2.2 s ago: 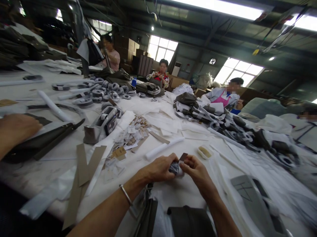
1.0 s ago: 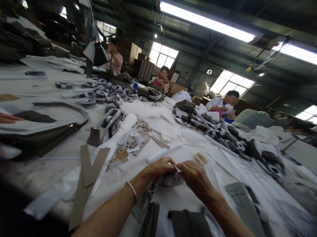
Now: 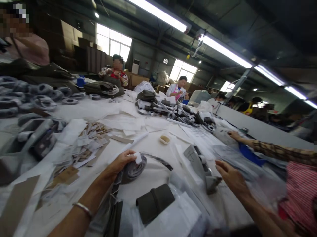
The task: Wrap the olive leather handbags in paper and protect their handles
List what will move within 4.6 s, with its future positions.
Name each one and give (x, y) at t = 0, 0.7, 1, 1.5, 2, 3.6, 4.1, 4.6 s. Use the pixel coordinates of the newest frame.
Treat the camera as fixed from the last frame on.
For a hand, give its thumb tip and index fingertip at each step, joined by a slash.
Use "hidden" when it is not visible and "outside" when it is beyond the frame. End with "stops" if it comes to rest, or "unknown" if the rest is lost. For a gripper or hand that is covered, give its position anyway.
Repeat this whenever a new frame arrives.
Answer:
left hand: (139, 157)/(137, 156) (140, 157)/(137, 155) (138, 157)/(136, 154) (138, 158)/(136, 155) (139, 158)/(137, 154) (136, 161)/(137, 151) (141, 164)/(144, 160) (141, 163)/(141, 158)
right hand: (215, 166)/(213, 163) (225, 178)/(225, 182) (223, 190)/(226, 197) (162, 165)/(160, 168) (138, 161)/(142, 168) (145, 162)/(143, 145) unknown

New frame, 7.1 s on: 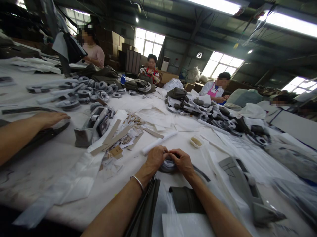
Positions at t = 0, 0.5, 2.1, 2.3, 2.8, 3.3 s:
coiled strap in translucent wrap: (168, 164) (168, 165) (174, 158) (174, 160) stops
right hand: (170, 154)/(168, 153) (174, 157)/(171, 157) (257, 194)/(255, 192) (187, 166)/(191, 157) (173, 150)/(179, 153) (174, 153)/(178, 155)

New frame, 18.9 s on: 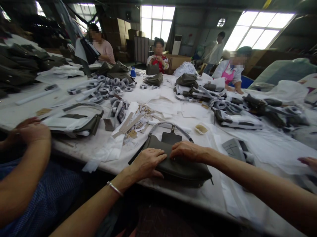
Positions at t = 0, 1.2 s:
left hand: (163, 178)/(167, 156) (166, 173)/(168, 156)

